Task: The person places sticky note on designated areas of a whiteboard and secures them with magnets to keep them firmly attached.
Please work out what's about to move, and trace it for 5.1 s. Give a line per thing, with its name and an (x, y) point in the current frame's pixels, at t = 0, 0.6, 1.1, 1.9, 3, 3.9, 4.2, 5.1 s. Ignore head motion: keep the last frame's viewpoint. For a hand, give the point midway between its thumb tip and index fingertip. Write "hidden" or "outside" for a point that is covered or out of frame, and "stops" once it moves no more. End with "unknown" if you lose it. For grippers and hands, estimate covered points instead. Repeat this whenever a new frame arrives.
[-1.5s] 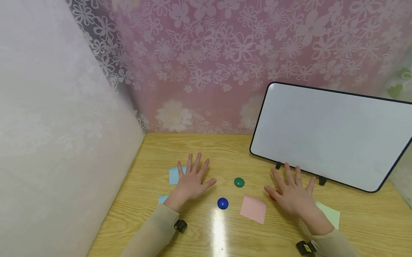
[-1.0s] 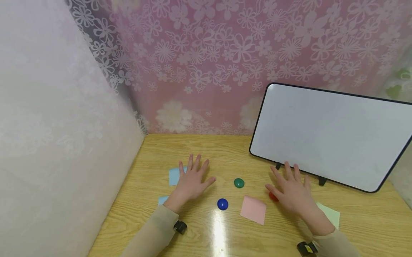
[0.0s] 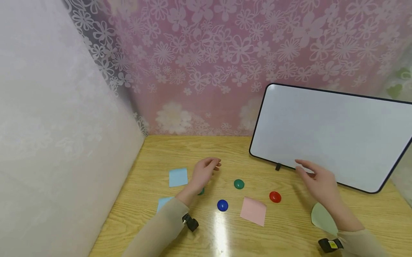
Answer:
black-framed whiteboard: (331, 136) (331, 136) (331, 136) (333, 136) (323, 135) (301, 134) (294, 134) (277, 132)
left hand: (224, 159) (240, 147) (252, 134) (258, 130) (255, 135) (238, 139) (232, 139) (220, 140)
right hand: (299, 164) (358, 152) (407, 154) (399, 158) (389, 154) (364, 148) (356, 144) (337, 138)

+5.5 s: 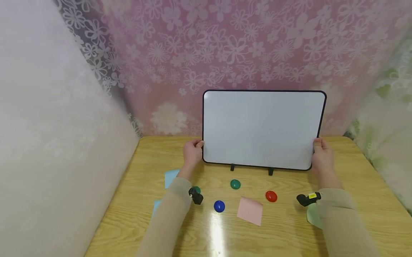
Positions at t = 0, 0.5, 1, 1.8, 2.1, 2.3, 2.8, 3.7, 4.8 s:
black-framed whiteboard: (261, 130) (253, 130) (248, 130) stops
left hand: (208, 140) (201, 142) (196, 143) (193, 145) (191, 148) (191, 151) (189, 159) (178, 175) (172, 193)
right hand: (319, 135) (312, 134) (307, 134) (305, 141) (305, 145) (306, 147) (302, 157) (283, 179) (276, 192)

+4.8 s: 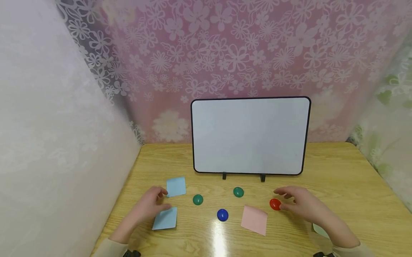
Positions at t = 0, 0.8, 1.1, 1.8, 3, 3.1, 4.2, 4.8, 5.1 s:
left hand: (174, 200) (171, 212) (171, 214) (170, 215) (169, 213) (168, 212) (167, 212) (168, 205) (170, 201)

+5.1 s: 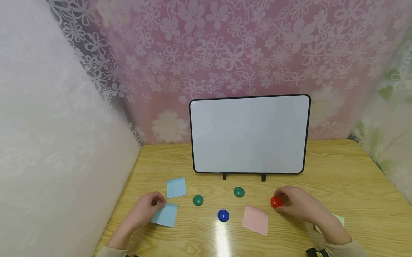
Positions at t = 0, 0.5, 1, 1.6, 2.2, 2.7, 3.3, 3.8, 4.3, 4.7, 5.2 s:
light blue sticky note: (165, 215) (166, 203) (174, 192) (188, 185) (202, 179) (211, 175) (217, 163) (219, 160) (219, 150) (218, 138) (216, 130)
red round magnet: (276, 203) (276, 200) (272, 194) (264, 188) (252, 181) (243, 172) (234, 165) (227, 160) (221, 148) (220, 135) (218, 126)
left hand: (170, 203) (170, 189) (176, 182) (188, 175) (202, 169) (209, 167) (216, 155) (217, 149) (217, 140) (215, 129) (211, 121)
right hand: (278, 204) (277, 201) (273, 196) (266, 190) (255, 184) (245, 174) (237, 166) (232, 161) (225, 150) (224, 136) (223, 127)

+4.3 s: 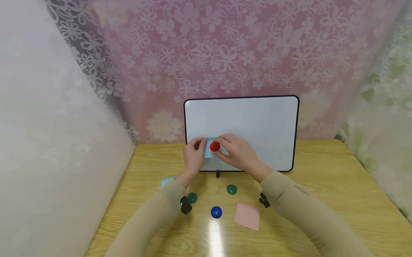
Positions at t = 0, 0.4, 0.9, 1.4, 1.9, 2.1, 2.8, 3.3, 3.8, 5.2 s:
light blue sticky note: (212, 148) (211, 137) (210, 130) (208, 126) (206, 124) stops
red round magnet: (215, 146) (213, 133) (212, 125) (209, 121) (207, 118) stops
left hand: (211, 139) (209, 128) (205, 121) (204, 117) (203, 115) (203, 115) (202, 113) (202, 112) (197, 114) (214, 157)
right hand: (219, 148) (217, 134) (217, 126) (213, 122) (211, 119) (211, 119) (211, 117) (210, 116) (212, 118) (233, 156)

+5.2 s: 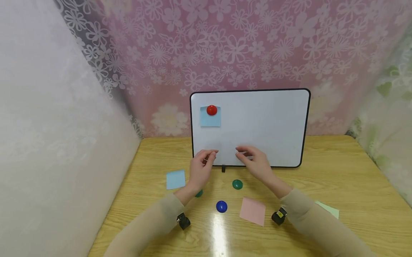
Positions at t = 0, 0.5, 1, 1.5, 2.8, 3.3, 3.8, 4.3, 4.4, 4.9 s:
left hand: (221, 152) (229, 173) (230, 189) (229, 203) (230, 210) stops
right hand: (240, 152) (249, 161) (262, 173) (265, 198) (264, 207) stops

